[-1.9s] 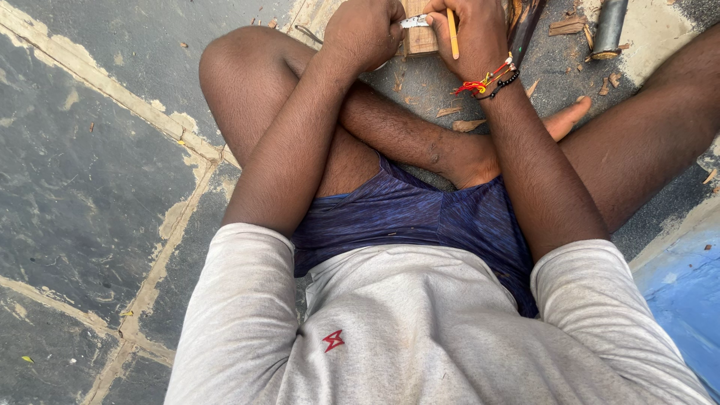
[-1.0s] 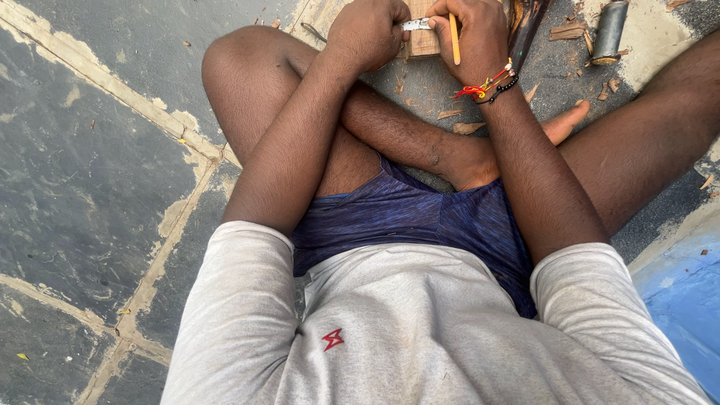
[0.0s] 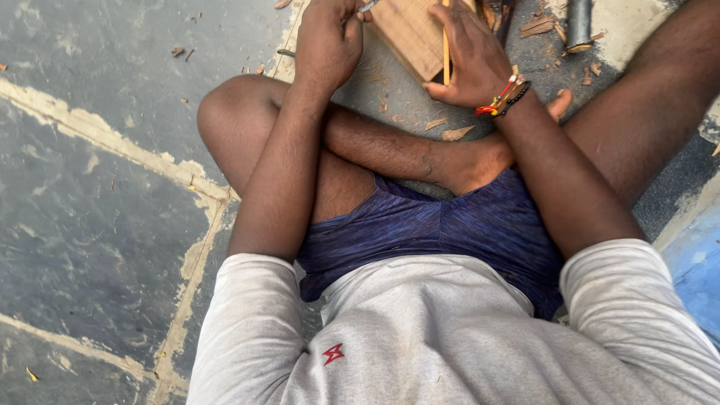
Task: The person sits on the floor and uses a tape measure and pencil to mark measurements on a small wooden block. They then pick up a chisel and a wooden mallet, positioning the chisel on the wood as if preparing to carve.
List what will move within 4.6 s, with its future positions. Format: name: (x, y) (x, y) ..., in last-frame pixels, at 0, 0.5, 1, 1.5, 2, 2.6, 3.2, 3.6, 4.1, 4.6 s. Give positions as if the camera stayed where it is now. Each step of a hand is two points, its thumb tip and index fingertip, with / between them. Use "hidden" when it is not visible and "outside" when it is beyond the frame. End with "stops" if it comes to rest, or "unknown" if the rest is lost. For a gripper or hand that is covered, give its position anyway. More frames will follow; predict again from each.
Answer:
notched wooden block: (412, 32) (405, 38) (385, 42) stops
blue and white tape measure: (366, 7) (362, 18) (371, 82) (406, 79) (378, 40) (377, 33) (421, 55) (431, 58) stops
yellow pencil: (447, 45) (444, 56) (475, 43) (467, 45) (538, 42) (517, 31) (491, 41) (486, 40) (483, 36) (480, 30)
left hand: (353, 16)/(362, 17) (352, 19)/(361, 20) (378, 45)/(381, 51) (419, 63)/(421, 61) (384, 44)/(382, 41) (377, 57)/(383, 46) (408, 64)/(413, 57) (418, 59)/(416, 54) (417, 53)/(412, 54) (416, 53)/(412, 55)
right hand: (426, 85)/(435, 6) (417, 84)/(435, 10) (448, 92)/(472, 6) (444, 66)/(454, 52) (515, 60)/(518, 52) (499, 59)/(503, 55) (482, 63)/(482, 61) (474, 59)/(479, 63) (474, 57)/(476, 61) (472, 57)/(475, 59)

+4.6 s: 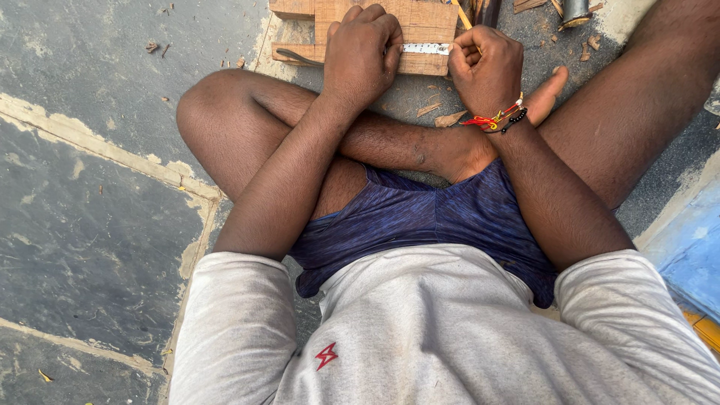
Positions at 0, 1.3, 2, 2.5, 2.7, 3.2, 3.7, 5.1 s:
notched wooden block: (364, 32) (364, 32) (364, 32) (364, 32) (364, 32) (349, 51) (387, 15) (380, 43)
blue and white tape measure: (405, 48) (373, 48) (362, 33) (406, 53) (470, 45) outside stops
yellow pencil: (462, 16) (379, 66) (512, 39) (482, 70) (513, 54) outside hidden (540, 77)
left hand: (396, 43)/(392, 45) (377, 37)/(376, 36) (365, 22)/(369, 26) outside (440, 50)/outside (367, 86)/(330, 9) (386, 58)/outside (377, 36)/(374, 17)
right hand: (455, 45)/(458, 47) (424, 47)/(419, 40) (546, 11)/(535, 20) (444, 47)/(448, 35) (449, 35)/(465, 14) outside outside (454, 11)/outside

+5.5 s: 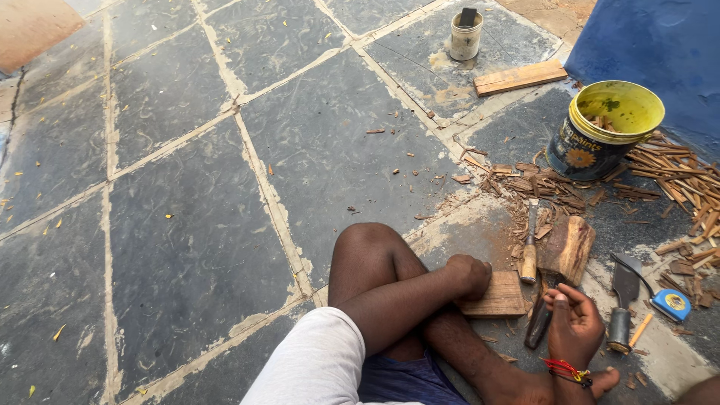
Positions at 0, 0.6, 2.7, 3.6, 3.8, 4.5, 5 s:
blue and white tape measure: (672, 304) (672, 304) (672, 304) (672, 304) (672, 304) outside (681, 207)
yellow pencil: (640, 330) (640, 330) hidden (639, 300) (646, 299) (670, 288) (617, 267)
left hand: (475, 292)/(474, 272) (462, 298)/(454, 256) (474, 284)/(460, 255) (474, 287)/(462, 256) (474, 289)/(469, 253) (483, 288)/(505, 257) (530, 264)/(539, 250)
right hand: (558, 297)/(559, 287) (401, 352)/(407, 340) (609, 311)/(604, 307) (606, 320)/(616, 325) (621, 319)/(628, 323) (610, 297)/(653, 296) (552, 284)/(569, 272)

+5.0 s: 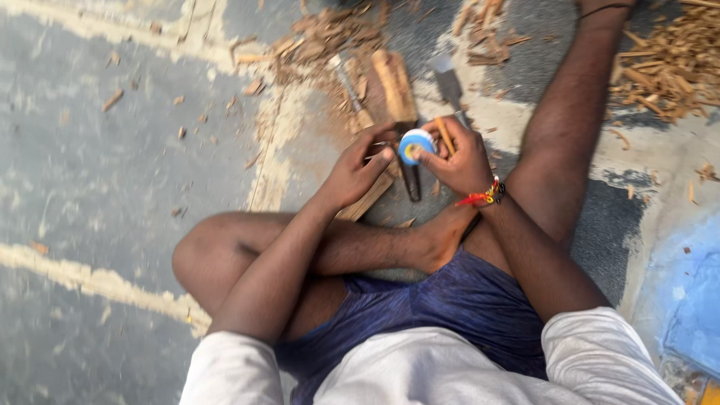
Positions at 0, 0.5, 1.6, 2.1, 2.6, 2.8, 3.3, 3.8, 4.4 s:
blue and white tape measure: (416, 146) (391, 176) (371, 183) (375, 185) (377, 184) (377, 183) (377, 184) (377, 186) (362, 165)
yellow pencil: (444, 136) (424, 157) (412, 207) (417, 205) (416, 209) (411, 209) (415, 205) (411, 214) (476, 169)
left hand: (389, 152)/(389, 125) (397, 149)/(412, 169) (360, 158)/(392, 169) (360, 163)/(393, 170) (363, 166)/(392, 170) (363, 166)/(392, 170) (363, 166)/(393, 172) (361, 166)/(391, 173) (364, 152)/(375, 156)
right hand: (419, 151)/(425, 127) (402, 171)/(406, 151) (385, 192)/(387, 185) (387, 189)/(391, 182) (387, 190)/(390, 184) (385, 192)/(389, 185) (385, 192)/(389, 186) (381, 199)/(384, 195) (447, 146)/(439, 143)

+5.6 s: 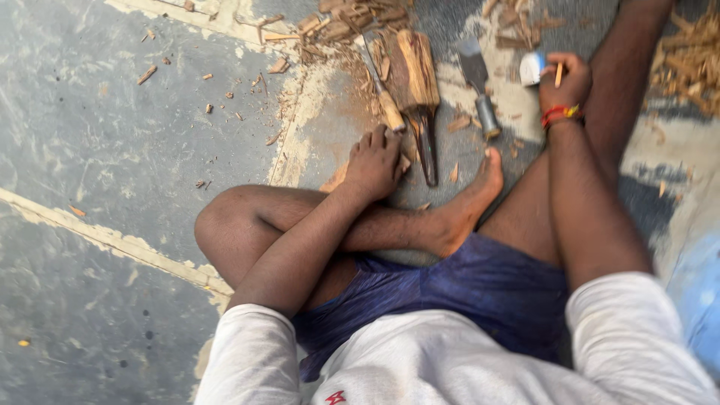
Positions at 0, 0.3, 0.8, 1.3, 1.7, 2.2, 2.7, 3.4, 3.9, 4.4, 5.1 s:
blue and white tape measure: (532, 69) (535, 62) (509, 74) (530, 141) stops
yellow pencil: (558, 75) (556, 59) (517, 81) (558, 90) (585, 124) (592, 106) (560, 123) (512, 179) (512, 182) (522, 179) hidden
left hand: (400, 169)/(396, 133) (403, 166)/(398, 137) (412, 168)/(405, 122) (421, 182)/(421, 171) (417, 221)/(394, 199) (415, 243)/(384, 217) (421, 240)/(409, 211) (401, 217)/(379, 153) (402, 234)/(373, 164) (382, 223)/(383, 182) (378, 202)/(380, 193)
right hand: (552, 63)/(554, 53) (554, 57)/(554, 44) (502, 75)/(516, 60) (531, 89)/(541, 87) (557, 119)/(562, 123) (566, 109)/(572, 114) (545, 127)/(538, 121) (510, 182)/(508, 175) (521, 176)/(512, 152) (532, 171)/(516, 154) (462, 208)/(461, 190)

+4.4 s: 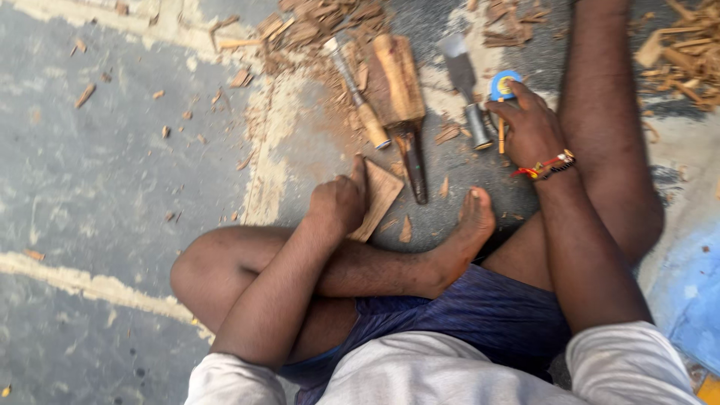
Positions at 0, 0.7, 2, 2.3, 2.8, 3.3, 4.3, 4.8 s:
yellow pencil: (501, 129) hidden (482, 151) stops
wooden-handled chisel: (360, 99) (360, 99) (360, 99) (360, 99) (365, 110) (375, 121) (344, 159) (350, 174)
wooden mallet: (399, 99) (399, 99) (399, 99) (399, 99) (398, 103) (402, 97) (396, 105) (414, 105)
left hand: (358, 196)/(353, 154) (351, 175)/(353, 166) (356, 172)/(351, 167) (354, 171)/(354, 166) (369, 125)/(378, 120) (362, 120)/(373, 110) (392, 161)/(377, 165) (391, 176)/(373, 174)
right hand: (508, 120)/(489, 103) (434, 170)/(430, 151) (410, 183)/(420, 144) (410, 183)/(415, 154) (409, 186)/(420, 150) (415, 179)/(425, 154) (406, 186)/(416, 153) (421, 160)/(422, 154)

